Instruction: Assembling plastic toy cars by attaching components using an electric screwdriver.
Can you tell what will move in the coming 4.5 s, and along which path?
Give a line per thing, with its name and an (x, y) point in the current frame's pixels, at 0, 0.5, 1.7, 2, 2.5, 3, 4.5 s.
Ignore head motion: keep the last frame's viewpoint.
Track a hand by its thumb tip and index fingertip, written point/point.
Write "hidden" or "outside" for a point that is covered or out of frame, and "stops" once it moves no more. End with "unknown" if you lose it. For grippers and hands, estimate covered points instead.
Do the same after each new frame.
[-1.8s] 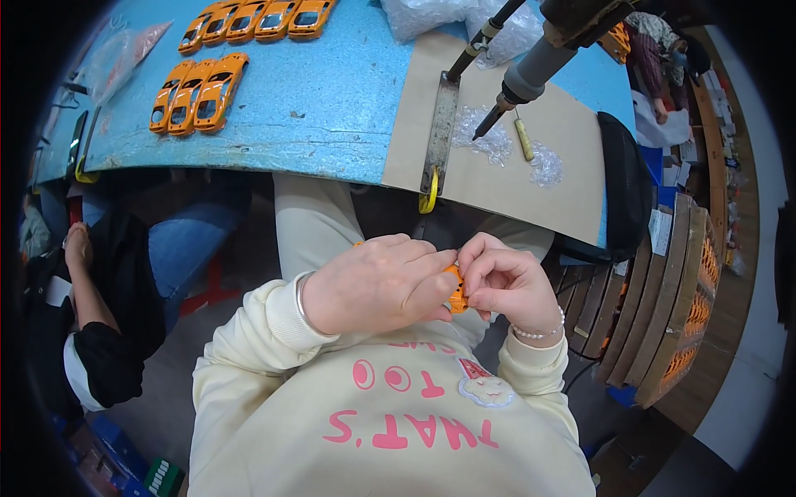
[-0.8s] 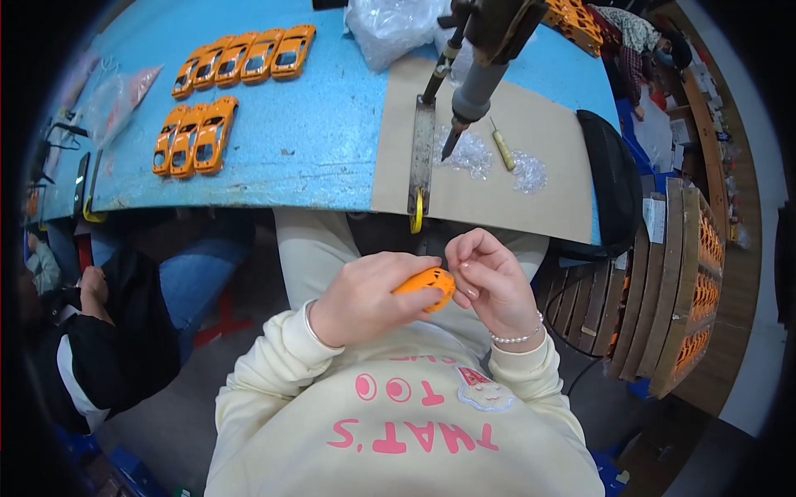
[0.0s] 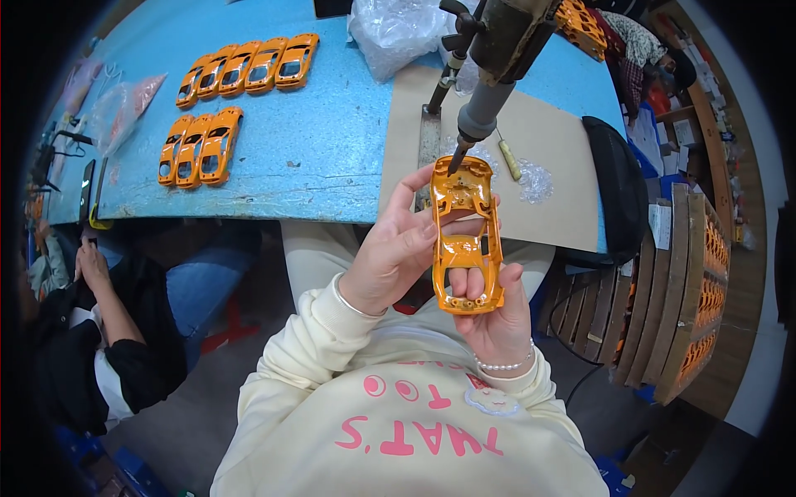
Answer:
orange toy car shell: (466, 234) (478, 236) (252, 137) (243, 145) stops
stack of orange car shells: hidden hidden (595, 36) (595, 36) (595, 36) (556, 19) (537, 93)
left hand: (434, 216)/(448, 165) (446, 229)/(453, 166) (258, 142)/(249, 120) (386, 304)/(396, 293) (119, 233)/(130, 229) (413, 303)/(423, 292) (426, 337)/(438, 330)
right hand: (528, 260)/(472, 290) (541, 261)/(486, 294) (615, 161)/(608, 158) (607, 87)/(601, 82) (568, 31)/(565, 27) (558, 36)/(560, 38) (541, 82)/(543, 85)

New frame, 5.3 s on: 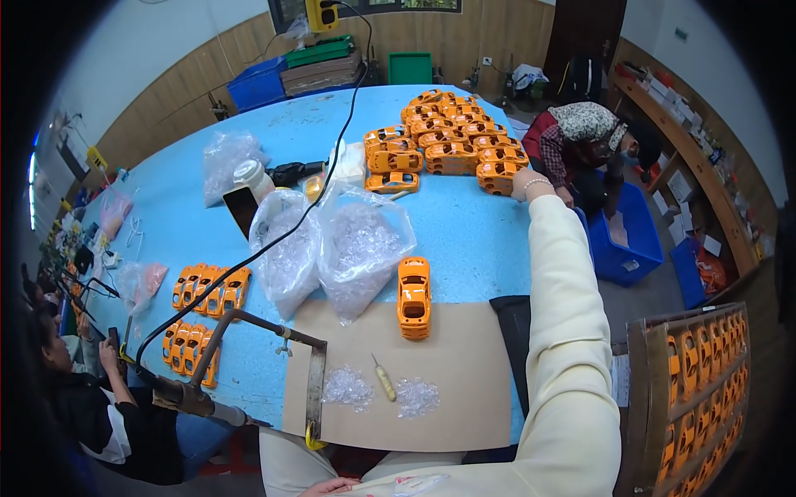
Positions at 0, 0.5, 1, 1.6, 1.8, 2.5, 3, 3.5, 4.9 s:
stack of orange car shells: (500, 179) (511, 183) (487, 235) (457, 301) (454, 305) stops
right hand: (518, 193)/(521, 186) (526, 201)/(524, 198) (501, 242)/(493, 245) (453, 324)/(453, 325) (442, 327)/(446, 329) (401, 259)/(419, 257) (402, 269)/(424, 269) (436, 238)/(453, 243) (484, 273)/(483, 267)

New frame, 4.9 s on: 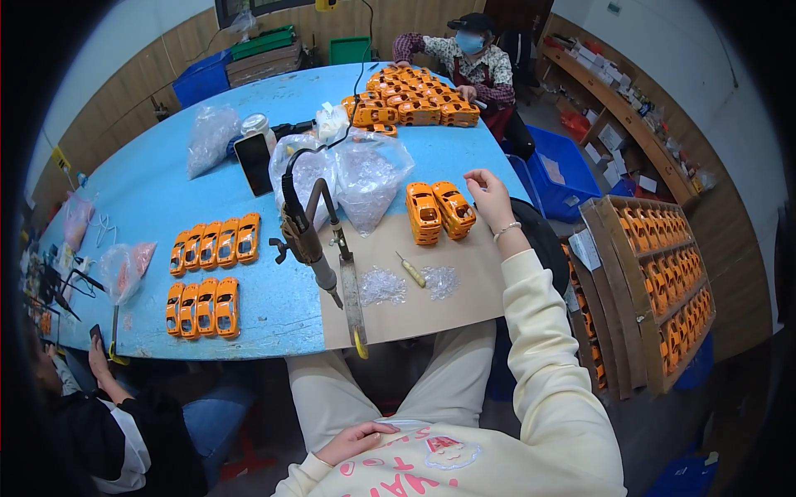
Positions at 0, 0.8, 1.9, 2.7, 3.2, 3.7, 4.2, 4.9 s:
stack of orange car shells: (460, 114) (460, 114) (460, 114) (473, 151) (469, 180) stops
left hand: (380, 436)/(394, 431) (381, 433)/(393, 429) (392, 412)/(398, 403) (389, 421)/(394, 418) (388, 424)/(396, 421) (387, 428)/(395, 422) (392, 434)/(403, 429) (391, 426)/(392, 425)
right hand: (469, 180)/(466, 178) (478, 175)/(485, 167) (488, 119)/(486, 121) (481, 153)/(472, 147) (478, 187)/(470, 184) (470, 189)/(471, 187) (472, 202)/(476, 190) (440, 231)/(437, 218)

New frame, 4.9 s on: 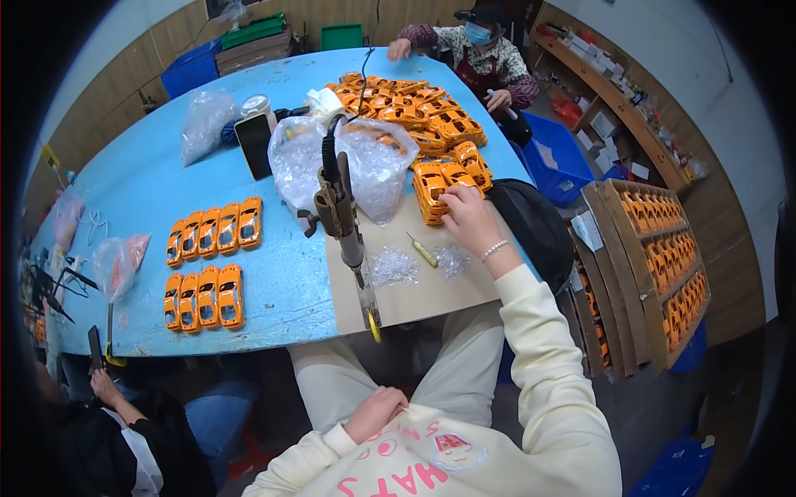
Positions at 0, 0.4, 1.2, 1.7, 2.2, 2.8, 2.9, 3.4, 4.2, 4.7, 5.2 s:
orange toy car shell: (430, 188) (437, 182) (376, 374) (380, 383) (385, 377) (384, 393) (384, 394) (390, 410) (385, 408) (365, 335) (376, 330)
left hand: (405, 412)/(405, 411) (408, 408)/(417, 398) (344, 355)/(365, 343) (386, 374)/(393, 367) (375, 348)/(384, 348) (366, 358)/(381, 360) (366, 358)/(381, 359) (412, 415)/(396, 392) (414, 416)/(404, 397) (318, 304)/(351, 301) (324, 292)/(364, 286)
right hand: (449, 212)/(446, 200) (445, 210)/(448, 199) (425, 343)/(429, 333) (445, 279)/(450, 276) (437, 299)/(435, 298) (408, 365)/(401, 356) (406, 365)/(399, 355) (411, 399)/(401, 393) (403, 391)/(393, 380) (393, 335)/(384, 369) (419, 324)/(399, 371)

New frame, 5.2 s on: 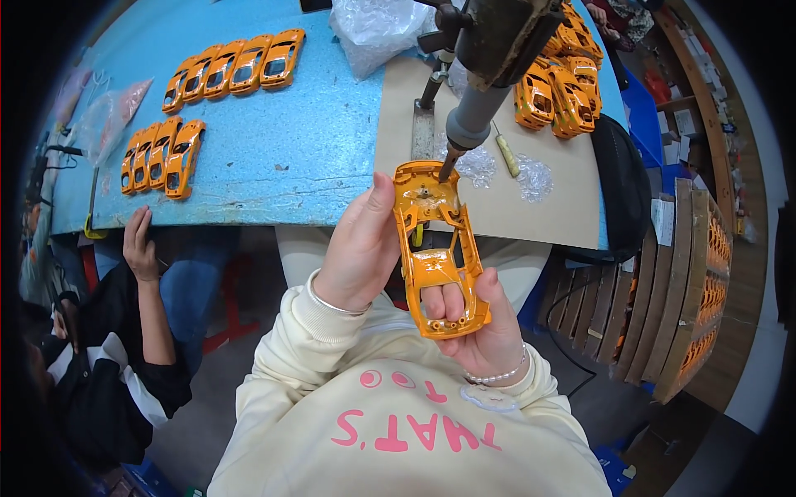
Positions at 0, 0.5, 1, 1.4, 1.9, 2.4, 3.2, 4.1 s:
orange toy car shell: (439, 248) (432, 250) (386, 262) (398, 269) (417, 286) (430, 316) (412, 322) (426, 253)
left hand: (376, 169)/(435, 174) (371, 184)/(419, 186) (342, 220)/(389, 213) (357, 227)/(405, 223) (383, 242)/(423, 240) (441, 348)/(436, 307) (435, 349)/(430, 324) (393, 209)/(415, 182)
right hand: (502, 261)/(453, 316) (483, 261)/(445, 310) (468, 198)/(469, 189) (462, 199)/(462, 193) (452, 250)/(450, 240) (464, 327)/(458, 321) (460, 339)/(458, 331) (462, 268)/(431, 294)

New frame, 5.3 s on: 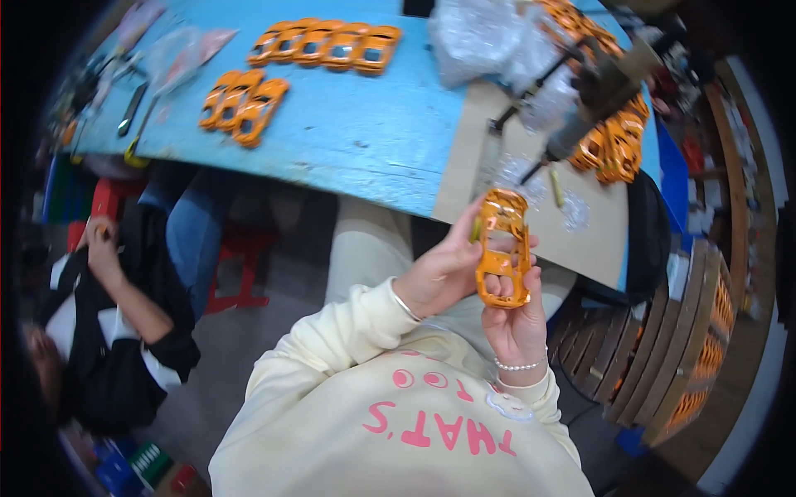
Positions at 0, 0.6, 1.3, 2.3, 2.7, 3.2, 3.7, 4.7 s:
orange toy car shell: (504, 247) (402, 125) (351, 97) (361, 99) stops
orange toy car shell: hidden hidden (595, 135) (525, 284) (497, 295) (491, 295) (480, 303) (474, 336)
left hand: (480, 242)/(503, 197) (418, 141)/(409, 131) (363, 110)/(349, 90) (503, 285)/(509, 257) (456, 262)/(481, 261) (475, 269)/(480, 273) (462, 258)/(472, 268) (479, 357)/(483, 325)
right hand: (545, 266)/(503, 284) (463, 293)/(455, 299) (550, 275)/(541, 277) (557, 316)/(538, 316) (552, 241)/(565, 240) (567, 231)/(569, 235) (497, 281)/(504, 272) (483, 341)/(483, 328)

